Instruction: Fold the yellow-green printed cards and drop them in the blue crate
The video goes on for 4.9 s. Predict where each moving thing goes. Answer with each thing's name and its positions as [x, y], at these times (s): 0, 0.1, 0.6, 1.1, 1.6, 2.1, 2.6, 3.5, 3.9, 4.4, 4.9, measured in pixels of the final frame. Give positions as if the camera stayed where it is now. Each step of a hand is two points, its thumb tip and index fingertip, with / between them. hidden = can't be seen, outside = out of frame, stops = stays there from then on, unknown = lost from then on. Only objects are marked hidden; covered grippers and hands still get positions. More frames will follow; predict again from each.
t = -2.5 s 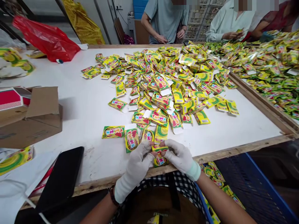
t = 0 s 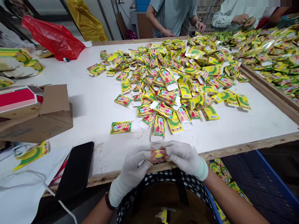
yellow-green printed card: [158, 154] [159, 157] [160, 153] [253, 185] hidden hidden hidden hidden hidden hidden hidden
yellow-green printed card: [121, 128] [121, 128] [121, 128] [121, 128] [121, 128] [121, 128] [143, 140] [160, 153] [160, 152] [162, 153] [280, 210]
left hand: [152, 159]/[156, 158] [153, 163]/[157, 161] [154, 154]/[156, 153] [137, 137]/[137, 132] [180, 159]/[178, 153] [134, 139]/[137, 133] [143, 145]/[137, 135] [154, 146]/[154, 144] [155, 146]/[154, 145] [152, 157]/[158, 155] [149, 136]/[149, 135]
right hand: [166, 156]/[162, 156] [167, 161]/[161, 158] [181, 151]/[165, 147] [222, 145]/[199, 144] [163, 152]/[157, 135] [151, 127]/[144, 125] [147, 140]/[151, 133] [164, 145]/[161, 141] [163, 143]/[161, 142] [170, 155]/[163, 150] [202, 144]/[187, 141]

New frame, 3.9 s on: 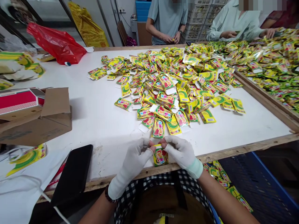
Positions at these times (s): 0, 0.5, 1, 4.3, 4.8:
yellow-green printed card: [160, 155] [162, 155] [275, 208] hidden hidden
yellow-green printed card: [158, 128] [158, 128] [158, 128] [158, 128] [149, 120]
left hand: [155, 148]/[154, 147] [152, 159]/[158, 157] [149, 138]/[149, 137] unknown
right hand: [163, 145]/[161, 144] [170, 157]/[163, 152] [200, 145]/[186, 143] [148, 154]/[146, 151] [204, 141]/[186, 148]

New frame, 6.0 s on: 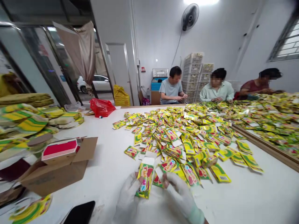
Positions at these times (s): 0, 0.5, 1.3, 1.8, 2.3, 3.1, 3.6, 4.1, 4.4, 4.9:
yellow-green printed card: [145, 179] [167, 215] [166, 211] [166, 193] [163, 221] outside outside hidden hidden hidden
yellow-green printed card: hidden [161, 179] [161, 179] [161, 179] [161, 179] [161, 179] [161, 179] [155, 193] [163, 209] [168, 218]
left hand: [144, 175]/[145, 173] [159, 202]/[155, 192] [155, 187]/[155, 191] unknown
right hand: [167, 182]/[164, 174] [174, 214]/[171, 194] [171, 202]/[170, 205] [169, 198]/[171, 196] [170, 211]/[167, 192] outside/[160, 220] [224, 205]/[196, 204] [165, 205]/[160, 183] [167, 208]/[162, 196] [176, 214]/[171, 204]

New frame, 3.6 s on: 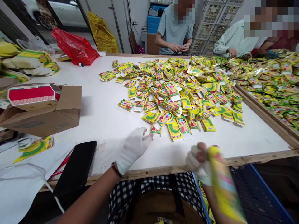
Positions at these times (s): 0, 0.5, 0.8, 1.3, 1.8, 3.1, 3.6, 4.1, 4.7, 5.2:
yellow-green printed card: [156, 129] [148, 139] [156, 150] [159, 155] [161, 156] [160, 155] hidden hidden hidden hidden
yellow-green printed card: [150, 117] [150, 117] [150, 117] [150, 117] [150, 117] [150, 117] [145, 118] [156, 150] [160, 157] [160, 156]
left hand: [150, 135]/[147, 130] [140, 138]/[145, 138] [149, 145]/[143, 138] [153, 150]/[155, 149] [153, 147]/[154, 147] unknown
right hand: [208, 146]/[183, 145] [156, 146]/[153, 131] [158, 148]/[153, 140] [165, 151]/[161, 145] [163, 149]/[158, 148] [163, 156]/[158, 155] [198, 146]/[183, 146] [161, 150]/[159, 143] [162, 150]/[161, 150] [160, 147]/[156, 147]

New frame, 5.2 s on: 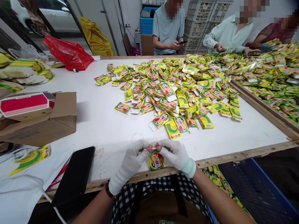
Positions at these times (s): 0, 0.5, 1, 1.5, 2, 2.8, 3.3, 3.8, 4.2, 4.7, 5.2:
yellow-green printed card: [156, 160] [154, 161] [158, 157] [284, 199] hidden hidden hidden hidden hidden hidden hidden
yellow-green printed card: [161, 119] [161, 119] [161, 119] [161, 119] [157, 149] [157, 159] [157, 159] [159, 160] outside hidden hidden
yellow-green printed card: [172, 129] [172, 129] [172, 129] [172, 129] [172, 129] [172, 129] [172, 129] [172, 129] [177, 133] [164, 146] [158, 157]
left hand: [151, 149]/[152, 150] [148, 161]/[154, 154] [155, 155]/[153, 145] [162, 127]/[157, 115] [147, 146]/[156, 141] [151, 148]/[150, 140] [151, 152]/[153, 151] [150, 157]/[157, 152] [175, 133]/[178, 133] [160, 142]/[163, 136] [153, 153]/[154, 149]
right hand: [159, 149]/[155, 149] [163, 161]/[155, 154] [164, 156]/[162, 145] [221, 147]/[205, 158] [160, 145]/[159, 134] [161, 149]/[159, 140] [160, 150]/[155, 151] [169, 157]/[162, 151] [208, 147]/[190, 148] [172, 145]/[176, 138] [165, 149]/[162, 149]

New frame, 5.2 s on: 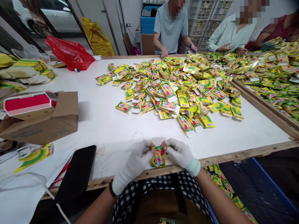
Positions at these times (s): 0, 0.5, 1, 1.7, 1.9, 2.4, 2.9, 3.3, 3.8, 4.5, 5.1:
yellow-green printed card: [158, 156] [158, 158] [159, 159] [161, 157] [161, 155] outside hidden hidden hidden hidden hidden
yellow-green printed card: hidden hidden hidden hidden hidden hidden hidden hidden [152, 137] [153, 155] [159, 157]
left hand: [153, 152]/[154, 148] [153, 149]/[156, 150] [152, 161]/[158, 157] [153, 158]/[157, 154] [155, 155]/[159, 153] [178, 136]/[177, 139] unknown
right hand: [165, 148]/[162, 148] [162, 148]/[158, 148] [167, 159]/[160, 155] [167, 154]/[164, 153] [164, 153]/[161, 148] [210, 148]/[194, 136] [168, 126]/[160, 126] [165, 101]/[167, 94] [165, 123]/[159, 122] [170, 144]/[171, 137] [163, 150]/[162, 143]

